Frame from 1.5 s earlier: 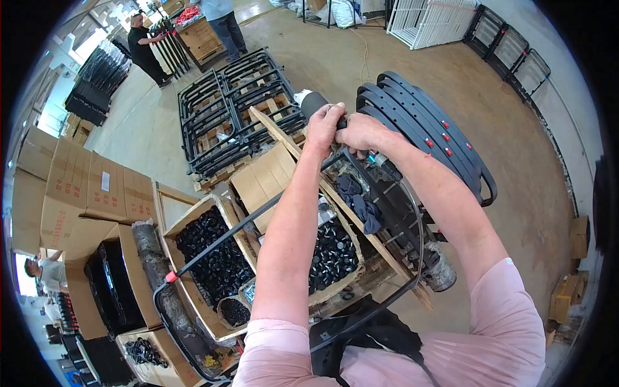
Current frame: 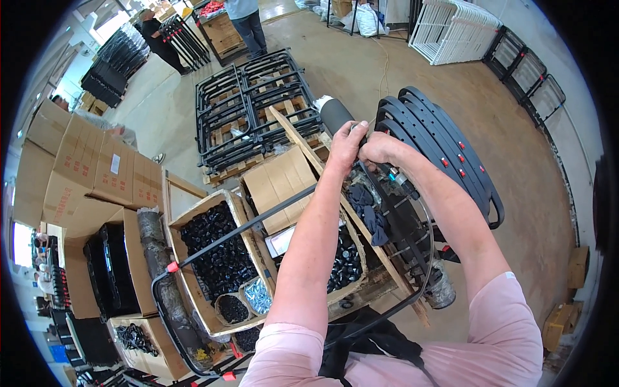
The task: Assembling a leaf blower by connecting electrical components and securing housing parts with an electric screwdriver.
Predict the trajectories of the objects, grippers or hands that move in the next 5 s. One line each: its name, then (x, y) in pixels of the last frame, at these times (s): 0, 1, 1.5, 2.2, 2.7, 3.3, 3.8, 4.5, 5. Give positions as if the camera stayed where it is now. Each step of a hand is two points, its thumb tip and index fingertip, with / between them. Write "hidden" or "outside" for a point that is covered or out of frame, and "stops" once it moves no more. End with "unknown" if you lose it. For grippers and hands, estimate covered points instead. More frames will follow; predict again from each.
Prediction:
black pneumatic drill: (366, 145) (254, 298) (205, 305) (203, 296) (204, 294) (201, 289) (198, 288) (201, 294) (205, 296)
left hand: (364, 123)/(367, 128) (235, 280)/(258, 278) (194, 295)/(203, 297) (194, 286)/(203, 289) (196, 282)/(200, 285) (193, 279)/(197, 283) (196, 280)/(197, 283) (197, 284)/(199, 288) (204, 290)/(201, 293)
right hand: (362, 160)/(365, 163) (267, 316)/(254, 292) (216, 318)/(205, 301) (214, 312)/(204, 292) (213, 309)/(202, 287) (208, 307)/(198, 282) (210, 307)/(203, 294) (212, 312)/(206, 298) (218, 313)/(212, 295)

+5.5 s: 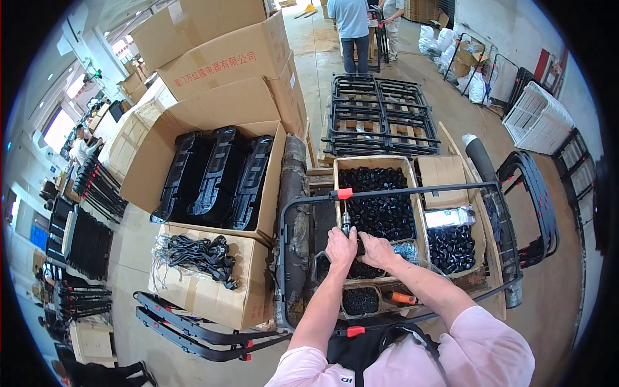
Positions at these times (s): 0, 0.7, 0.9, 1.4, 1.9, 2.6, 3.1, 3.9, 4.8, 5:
black pneumatic drill: (351, 237) (351, 232) (351, 231) (351, 227) (352, 227) (352, 233) (364, 268) (353, 361) (344, 352) (342, 352)
left hand: (354, 229)/(339, 234) (354, 225)/(338, 228) (356, 224)/(340, 227) (355, 221)/(339, 223) (356, 222)/(340, 225) (356, 227)/(340, 229) (367, 258)/(348, 262) (356, 354)/(351, 358) (348, 345)/(339, 347) (346, 344)/(337, 346)
right hand: (359, 259)/(362, 237) (361, 255)/(363, 232) (361, 254)/(363, 228) (360, 251)/(360, 226) (361, 251)/(361, 235) (360, 256)/(362, 241) (371, 293)/(375, 269) (366, 378)/(363, 360) (353, 373)/(356, 354) (351, 372)/(355, 352)

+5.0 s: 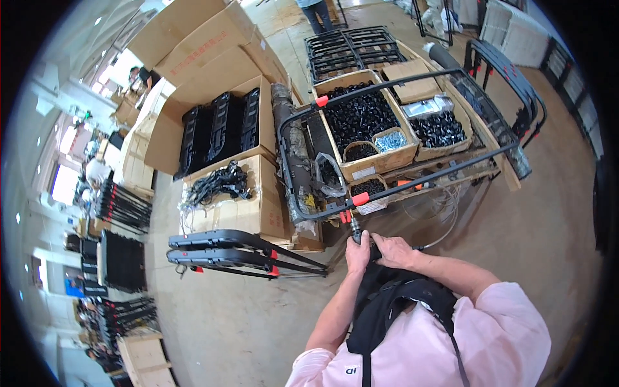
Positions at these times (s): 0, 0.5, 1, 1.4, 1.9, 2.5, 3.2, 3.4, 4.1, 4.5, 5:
black pneumatic drill: (364, 242) (357, 238) (357, 241) (357, 245) (365, 243) (366, 243) (369, 241) (367, 241) (368, 240) (373, 239) (379, 239)
left hand: (366, 232)/(360, 241) (361, 229)/(357, 238) (359, 232)/(356, 241) (360, 237)/(358, 246) (369, 236)/(365, 245) (370, 235)/(365, 244) (371, 232)/(369, 242) (369, 233)/(368, 242) (371, 232)/(367, 241) (376, 231)/(369, 240) (381, 230)/(375, 241)
right hand: (379, 263)/(376, 235) (376, 257)/(371, 236) (375, 260)/(371, 248) (374, 267)/(371, 252) (382, 265)/(381, 248) (384, 263)/(382, 246) (384, 259)/(380, 244) (385, 257)/(382, 242) (385, 256)/(384, 242) (388, 258)/(386, 243) (394, 257)/(393, 239)

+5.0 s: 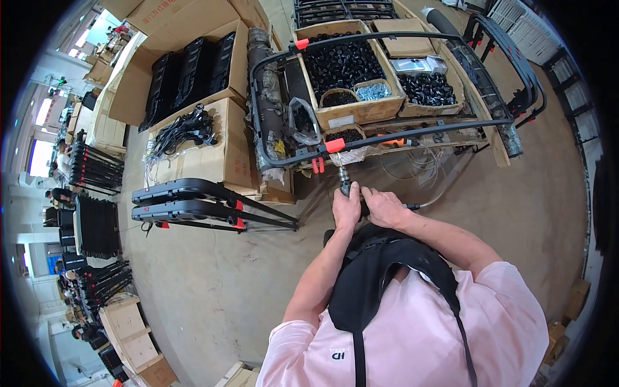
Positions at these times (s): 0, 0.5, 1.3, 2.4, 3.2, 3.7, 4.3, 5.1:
black pneumatic drill: (352, 193) (350, 190) (349, 181) (354, 187) (411, 202) (462, 143) (464, 133) hidden
left hand: (354, 183)/(347, 195) (353, 180)/(346, 192) (352, 174)/(344, 185) (359, 178)/(351, 188) (385, 199)/(382, 201) (426, 118)/(423, 121) (420, 111)/(414, 105) (445, 39)/(441, 37)
right hand: (368, 215)/(367, 194) (367, 213)/(366, 191) (367, 205)/(363, 180) (374, 210)/(364, 191) (413, 225)/(419, 207) (458, 160)/(467, 151) (459, 155)/(462, 149) (436, 96)/(435, 96)

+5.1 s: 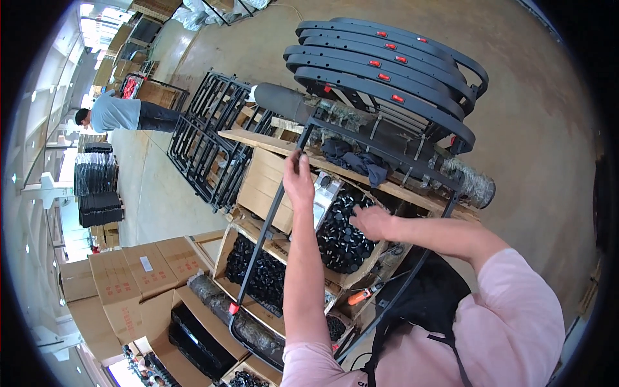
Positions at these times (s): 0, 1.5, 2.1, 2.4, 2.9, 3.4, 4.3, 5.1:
black threaded foot knob: (297, 159) (309, 123) (305, 123) (305, 124) (301, 125) (300, 125) (299, 127) (304, 117)
black threaded foot knob: hidden (461, 207) (465, 199) (462, 201) (461, 198) (462, 196) (463, 193) (465, 188)
left hand: (305, 156)/(300, 151) (302, 127)/(306, 117) (303, 127)/(304, 116) (301, 126)/(307, 115) (307, 124)/(306, 115) (308, 124)/(306, 115) (310, 123)/(305, 113) (306, 118)/(295, 121)
right hand: (362, 226)/(360, 223) (460, 216)/(458, 202) (467, 209)/(464, 195) (464, 210)/(461, 196) (460, 206)/(462, 194) (458, 199)/(464, 191) (458, 198)/(474, 197) (458, 192)/(475, 198)

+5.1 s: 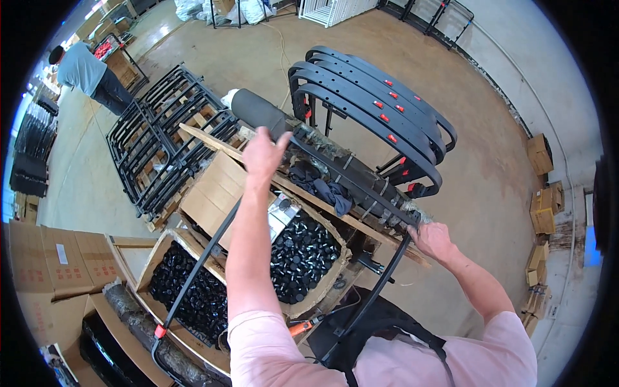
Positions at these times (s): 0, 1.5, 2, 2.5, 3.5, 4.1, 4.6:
left hand: (277, 138)/(262, 139) (240, 141)/(221, 144) (261, 140)/(234, 133) (257, 141)/(239, 139) (289, 145)/(274, 142) (209, 377)/(206, 375) outside
right hand: (408, 231)/(422, 237) (406, 239)/(415, 230) (407, 239)/(417, 231) (404, 240)/(415, 232) (405, 232)/(417, 232) (405, 220)/(417, 213) (405, 198)/(418, 198)

